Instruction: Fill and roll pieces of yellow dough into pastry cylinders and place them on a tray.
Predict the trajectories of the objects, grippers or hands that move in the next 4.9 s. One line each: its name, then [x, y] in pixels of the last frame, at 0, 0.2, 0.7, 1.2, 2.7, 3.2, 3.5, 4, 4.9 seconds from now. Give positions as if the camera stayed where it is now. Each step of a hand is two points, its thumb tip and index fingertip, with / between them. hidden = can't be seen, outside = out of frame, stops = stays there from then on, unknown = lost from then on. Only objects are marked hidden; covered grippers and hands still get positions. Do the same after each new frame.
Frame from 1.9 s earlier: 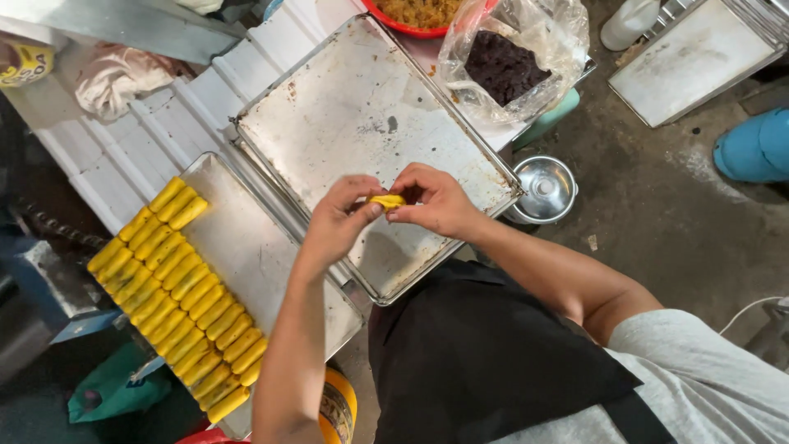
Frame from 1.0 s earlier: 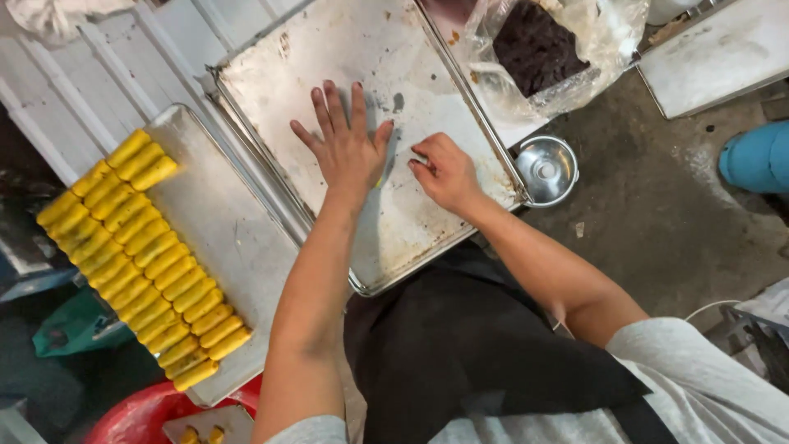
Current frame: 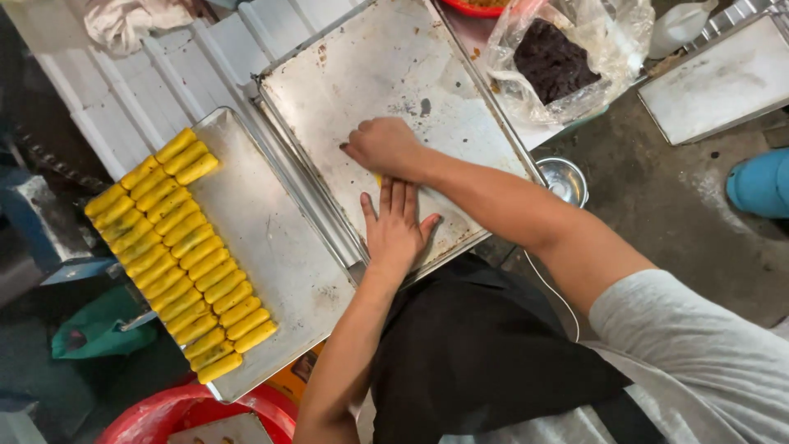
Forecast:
yellow dough piece: [381, 180] [381, 174] [395, 163] [398, 173] [399, 181] [395, 189] [403, 196] [388, 153] [401, 125]
left hand: [441, 218]/[413, 180] [442, 217]/[413, 180] [397, 213]/[400, 182] [408, 221]/[408, 203] [395, 187]/[385, 172] [398, 207]/[386, 174] [405, 215]/[391, 191] [392, 174]/[383, 150] [405, 72]/[361, 45]
right hand: [347, 147]/[364, 144] [334, 131]/[350, 127] [423, 205]/[403, 189] [420, 222]/[411, 215] [401, 183]/[395, 157] [405, 202]/[399, 182] [407, 208]/[406, 189] [423, 146]/[424, 123] [437, 135]/[433, 115]

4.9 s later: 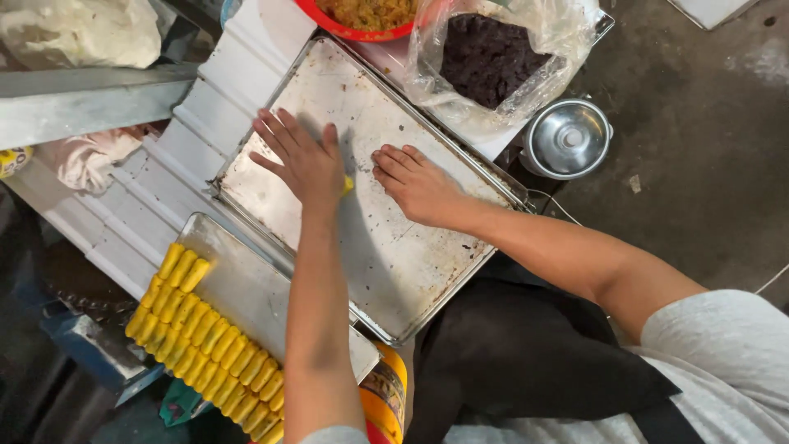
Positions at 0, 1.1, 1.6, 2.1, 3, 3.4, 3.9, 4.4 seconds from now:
yellow dough piece: [345, 185] [363, 271] [351, 278] [271, 288] [200, 279] [203, 285] stops
left hand: [335, 123]/[282, 110] [372, 292]/[358, 267] [349, 296]/[332, 271] [276, 299]/[259, 291] [222, 285]/[193, 280] [221, 312]/[177, 314] outside outside
right hand: [383, 185]/[373, 167] [374, 195]/[372, 180] [366, 293]/[356, 263] [292, 285]/[273, 277] [210, 276]/[196, 273] [314, 256]/[306, 238] [309, 240]/[304, 229] [321, 289]/[313, 279]

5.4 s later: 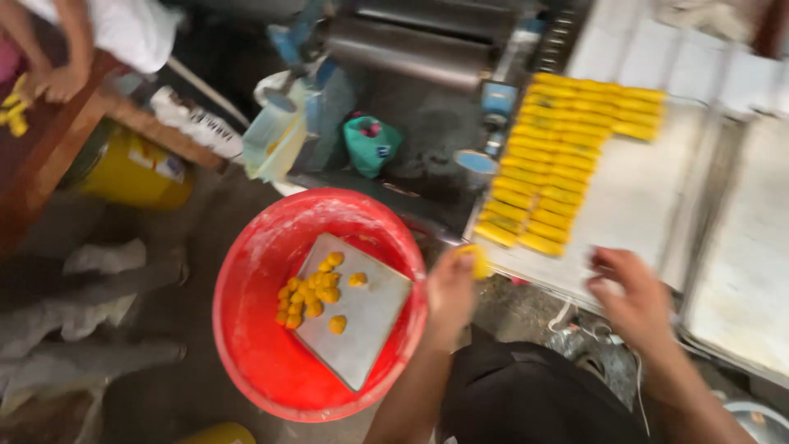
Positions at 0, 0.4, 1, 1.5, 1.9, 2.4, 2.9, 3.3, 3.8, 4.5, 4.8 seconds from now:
yellow dough piece: [475, 260] outside outside outside outside outside outside outside [762, 272] [787, 303] outside
small lump of dark filling: hidden hidden hidden hidden hidden hidden hidden outside [732, 269] [770, 297] outside
left hand: [469, 260]/[471, 247] [706, 267]/[711, 271] outside outside outside outside [782, 337]/[764, 315] outside [733, 264]/[731, 253] [765, 295]/[764, 276] outside
right hand: [593, 284]/[593, 251] [727, 306]/[727, 299] outside outside outside outside outside outside outside outside outside

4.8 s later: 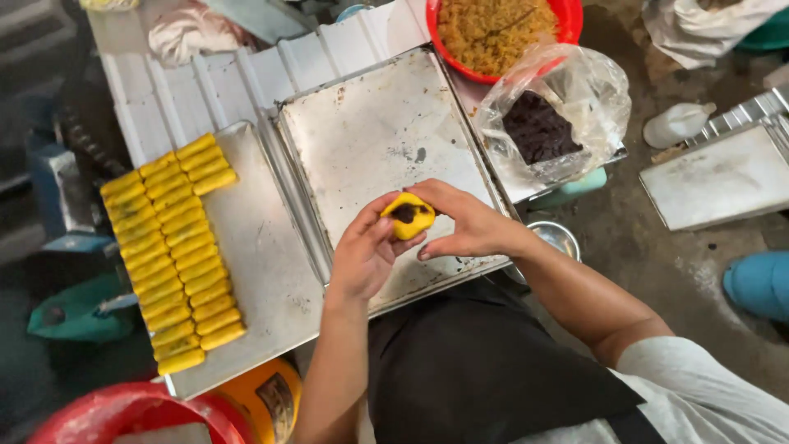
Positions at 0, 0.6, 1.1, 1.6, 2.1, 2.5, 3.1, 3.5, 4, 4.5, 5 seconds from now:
yellow dough piece: [408, 216] [386, 210] [386, 184] [389, 189] [380, 185] [372, 182] [378, 181] [384, 183] [386, 191] [389, 202] [395, 218]
small lump of dark filling: [406, 213] [385, 208] [386, 202] [387, 197] [383, 189] [380, 183] [380, 188] [384, 187] [385, 192] hidden hidden
left hand: [389, 217]/[393, 193] [381, 220]/[385, 193] [391, 141]/[372, 109] [376, 145]/[363, 125] [426, 235]/[403, 199] [422, 230]/[406, 199] [390, 231]/[392, 211] [369, 170]/[365, 155] [379, 178]/[374, 169] [390, 214]/[384, 193] [396, 232]/[398, 212]
right hand: [420, 256]/[405, 191] [387, 228]/[393, 194] [427, 189]/[437, 167] [440, 193]/[439, 182] [347, 166]/[362, 164] [334, 144]/[341, 129] [404, 224]/[391, 215] [383, 163]/[383, 149] [391, 166]/[380, 156] [398, 213]/[391, 195] [409, 177]/[411, 150]

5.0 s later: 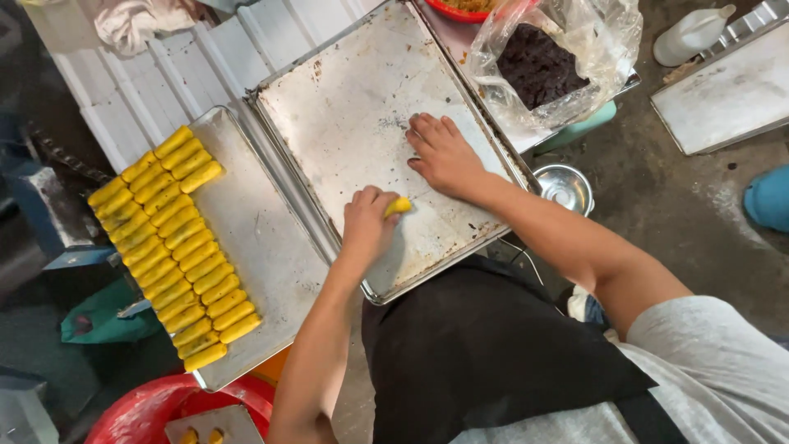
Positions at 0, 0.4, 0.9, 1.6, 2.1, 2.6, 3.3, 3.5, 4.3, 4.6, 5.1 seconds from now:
yellow dough piece: [396, 206] [388, 164] [383, 149] [380, 148] [375, 210] [377, 205] [382, 204] [381, 203] [371, 185] [366, 189] [245, 197]
left hand: [399, 220]/[399, 199] [389, 117]/[353, 91] [378, 108]/[339, 90] [381, 100]/[341, 85] [359, 233]/[337, 201] [420, 226]/[384, 183] [413, 232]/[400, 198] [354, 228]/[343, 196] [365, 199]/[359, 179] [359, 203]/[354, 186] [246, 209]/[235, 197]
right hand: [406, 161]/[404, 132] [415, 153]/[410, 133] [421, 151]/[414, 131] [423, 153]/[414, 136] [411, 179]/[403, 158] [409, 185]/[408, 158] [427, 173]/[419, 152] [409, 202]/[399, 179] [396, 180]/[386, 172] [383, 194]/[375, 175] [269, 190]/[259, 188]

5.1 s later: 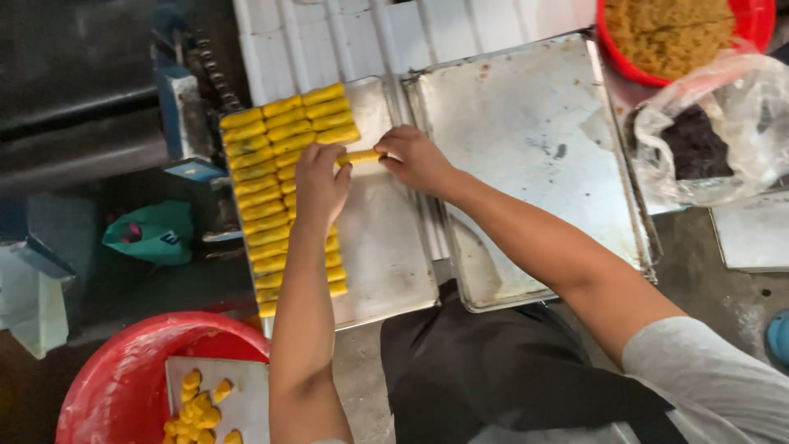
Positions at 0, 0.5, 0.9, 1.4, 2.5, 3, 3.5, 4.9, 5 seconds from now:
yellow dough piece: [360, 157] [348, 140] [348, 137] [320, 120] stops
yellow dough piece: [233, 438] [233, 438] [233, 438] [233, 438] hidden [210, 420] [244, 415] [455, 261] [464, 246]
left hand: [348, 168]/[346, 153] [340, 156]/[332, 140] [347, 154]/[334, 118] [328, 249]/[287, 234] [272, 367]/[247, 384] [268, 404]/[262, 412] [268, 379]/[276, 375] [442, 216]/[453, 189] [465, 222]/[466, 190]
right hand: [383, 160]/[377, 153] [366, 143]/[362, 136] [372, 137]/[362, 126] [529, 207]/[526, 189] [324, 319]/[304, 321] [275, 353]/[271, 361] [325, 340]/[330, 337] [482, 206]/[472, 199] [495, 201]/[480, 195]

